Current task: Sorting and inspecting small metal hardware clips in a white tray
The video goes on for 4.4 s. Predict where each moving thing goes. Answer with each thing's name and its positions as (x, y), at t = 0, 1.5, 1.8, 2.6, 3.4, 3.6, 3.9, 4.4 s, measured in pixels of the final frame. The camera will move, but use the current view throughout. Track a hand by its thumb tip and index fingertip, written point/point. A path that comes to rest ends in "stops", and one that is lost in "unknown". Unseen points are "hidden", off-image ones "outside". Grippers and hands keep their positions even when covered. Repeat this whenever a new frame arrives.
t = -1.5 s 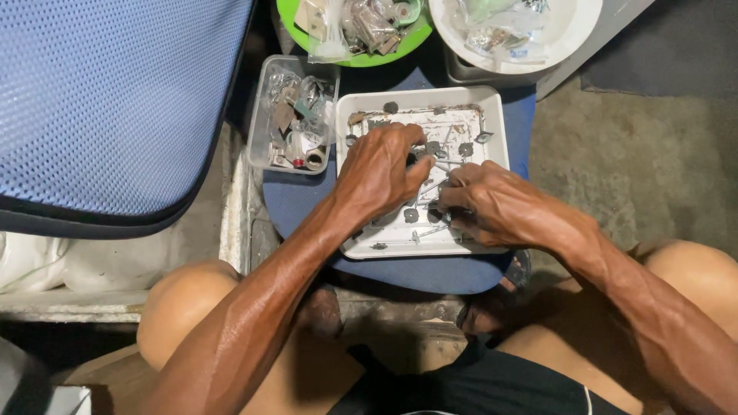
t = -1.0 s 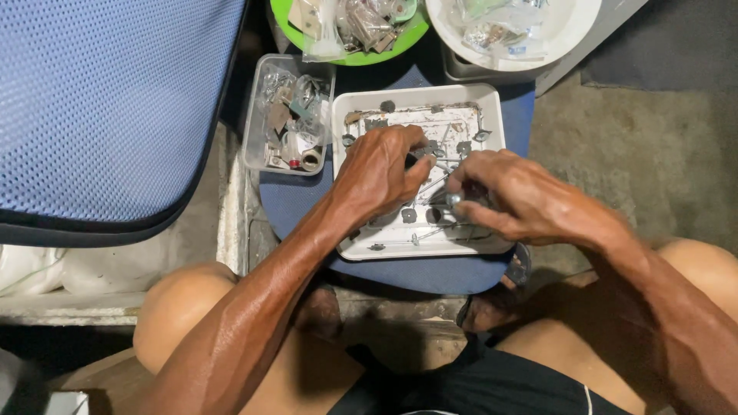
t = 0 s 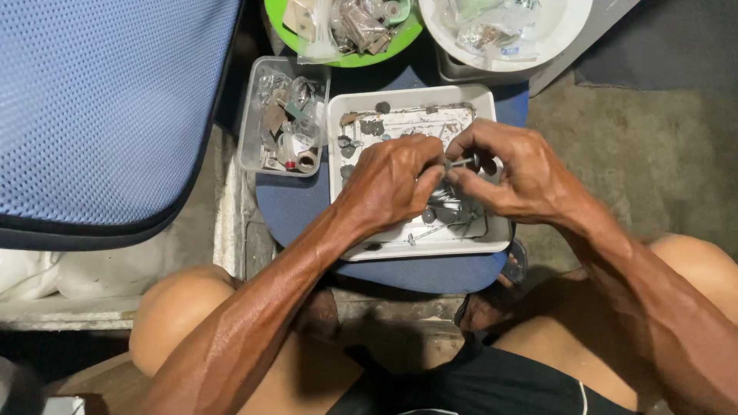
silver roofing nail: hidden hidden (450, 159) (453, 166) (473, 137) (471, 152) (455, 160) (448, 167)
left hand: (438, 166)/(443, 162) (381, 200)/(373, 197) (430, 155)/(438, 117) (432, 169)/(431, 173) (403, 140)/(398, 147) (397, 195)/(397, 203) (397, 204)/(393, 206) (420, 148)/(421, 146)
right hand: (456, 170)/(454, 161) (487, 149)/(482, 139) (461, 157)/(459, 153) (447, 172)/(444, 160) (483, 142)/(486, 134) (467, 158)/(473, 156) (467, 167)/(463, 159) (464, 176)/(450, 167)

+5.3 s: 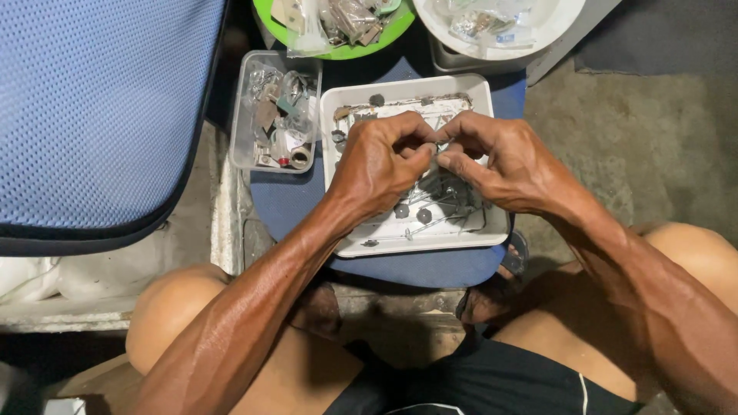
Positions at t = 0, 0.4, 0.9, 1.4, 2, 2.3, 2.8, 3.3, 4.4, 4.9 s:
silver roofing nail: hidden hidden (447, 180) (438, 159) (430, 158) (431, 158) (432, 103) stops
dark rubber washer: hidden hidden hidden (414, 139) (424, 155) (436, 150) (439, 99) stops
dark rubber washer: hidden hidden hidden hidden hidden hidden (398, 212) (398, 212) (398, 212) (403, 187)
left hand: (427, 150)/(440, 147) (381, 138)/(387, 141) (387, 165)/(408, 164) (403, 142)/(410, 134) (412, 152)/(424, 149) (422, 148)/(435, 144) (389, 172)/(394, 170) (400, 142)/(407, 134) (410, 161)/(413, 154) (397, 213)/(393, 215)
right hand: (444, 158)/(439, 145) (421, 177)/(420, 160) (459, 195)/(460, 186) (444, 172)/(444, 158) (435, 167)/(434, 148) (439, 160)/(441, 147) (426, 177)/(417, 177) (441, 149)/(443, 148) (438, 142)/(440, 131) (448, 203)/(430, 194)

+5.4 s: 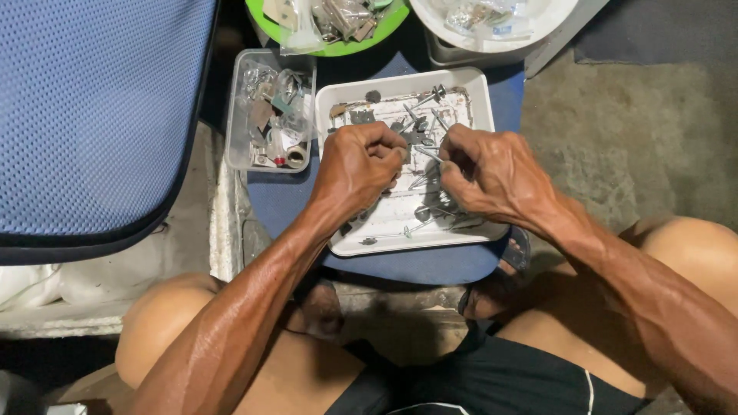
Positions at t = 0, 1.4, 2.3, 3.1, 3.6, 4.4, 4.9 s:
silver roofing nail: hidden hidden (429, 166) (430, 144) hidden hidden hidden
dark rubber washer: (407, 151) (428, 147) hidden hidden hidden hidden hidden
dark rubber washer: hidden hidden (405, 150) (422, 143) hidden hidden hidden
dark rubber washer: (422, 213) (422, 213) (422, 213) (422, 213) (422, 213) (412, 156) (414, 154)
left hand: (397, 154)/(405, 150) (415, 154)/(433, 144) (399, 154)/(399, 161) (411, 138)/(418, 138) (419, 189)/(420, 194) (397, 159)/(407, 151) (400, 159)/(409, 152)
right hand: (446, 168)/(449, 162) (432, 158)/(435, 138) (443, 176)/(446, 172) (435, 162)/(436, 139) (459, 121)/(473, 97) (458, 182)/(455, 171) (441, 174)/(440, 166)

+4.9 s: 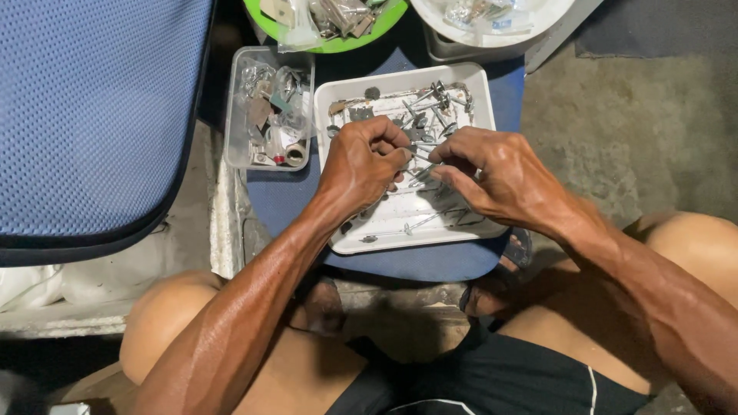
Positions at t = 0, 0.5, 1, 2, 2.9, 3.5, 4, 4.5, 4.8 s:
silver roofing nail: (429, 161) (438, 136) hidden hidden hidden hidden hidden hidden hidden
silver roofing nail: hidden hidden hidden (433, 156) (423, 152) (415, 151) (421, 151) (428, 129) (420, 122)
dark rubber washer: (412, 151) (426, 137) hidden hidden hidden hidden hidden hidden hidden
dark rubber washer: hidden hidden hidden hidden (393, 135) (404, 141) (416, 145) (417, 134) (414, 122)
left hand: (398, 157)/(407, 149) (404, 152)/(415, 151) (384, 158)/(393, 144) (384, 160)/(377, 150) (384, 142)/(388, 143) (395, 145)/(404, 144) (405, 143)/(415, 142) (402, 128)/(415, 126) (396, 135)/(406, 124)
right hand: (439, 171)/(438, 163) (439, 127)/(452, 96) (453, 184)/(444, 170) (449, 164)/(448, 162) (443, 165)/(434, 165) (432, 158)/(426, 165) (438, 156)/(432, 165) (426, 143)/(418, 121) (425, 136)/(427, 116)

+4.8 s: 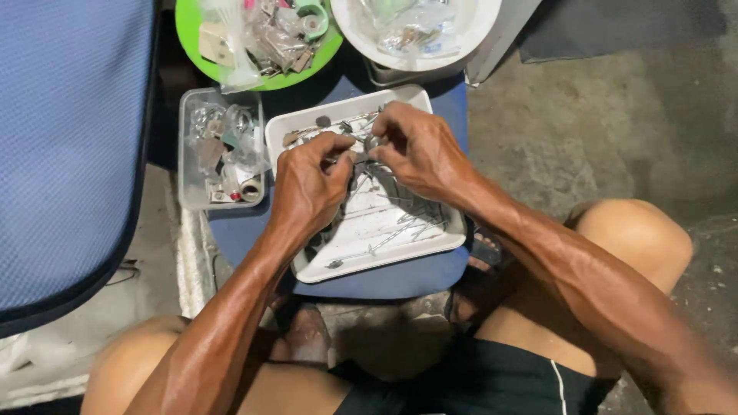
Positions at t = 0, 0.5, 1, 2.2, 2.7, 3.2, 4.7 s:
silver roofing nail: hidden hidden (385, 170) (374, 143) hidden hidden hidden
dark rubber washer: hidden hidden (360, 157) (369, 133) hidden hidden hidden
left hand: (348, 157)/(356, 145) (353, 179)/(352, 173) (355, 159)/(356, 159) (356, 139)/(368, 135) (352, 164)/(359, 159) (366, 174)/(363, 166) (356, 166)/(366, 158)
right hand: (378, 155)/(377, 136) (396, 184)/(384, 181) (394, 180)/(400, 171) (379, 163)/(377, 139) (404, 138)/(408, 120) (403, 199)/(403, 192) (389, 167)/(396, 171)

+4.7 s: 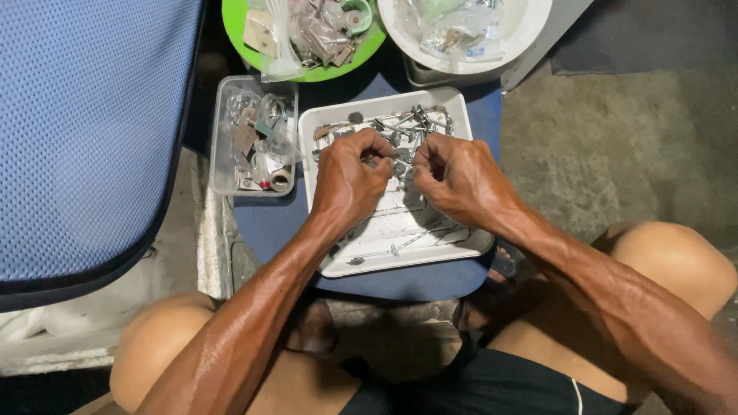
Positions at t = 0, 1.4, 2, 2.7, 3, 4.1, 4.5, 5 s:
silver roofing nail: (402, 163) (407, 134) hidden hidden hidden hidden hidden hidden
silver roofing nail: hidden hidden hidden hidden hidden hidden (422, 177) (416, 162)
dark rubber washer: (392, 157) (401, 136) hidden hidden hidden hidden hidden hidden
left hand: (383, 166)/(395, 159) (391, 158)/(399, 148) (396, 171)/(396, 168) (391, 164)/(397, 155) (395, 166)/(401, 157) (376, 171)/(379, 165) (384, 155)/(383, 152) (384, 156)/(389, 153)
right hand: (417, 170)/(424, 174) (417, 140)/(417, 136) (436, 173)/(435, 168) (428, 170)/(434, 167) (429, 164)/(429, 166) (426, 199)/(423, 182) (430, 182)/(427, 180) (428, 173)/(433, 175)

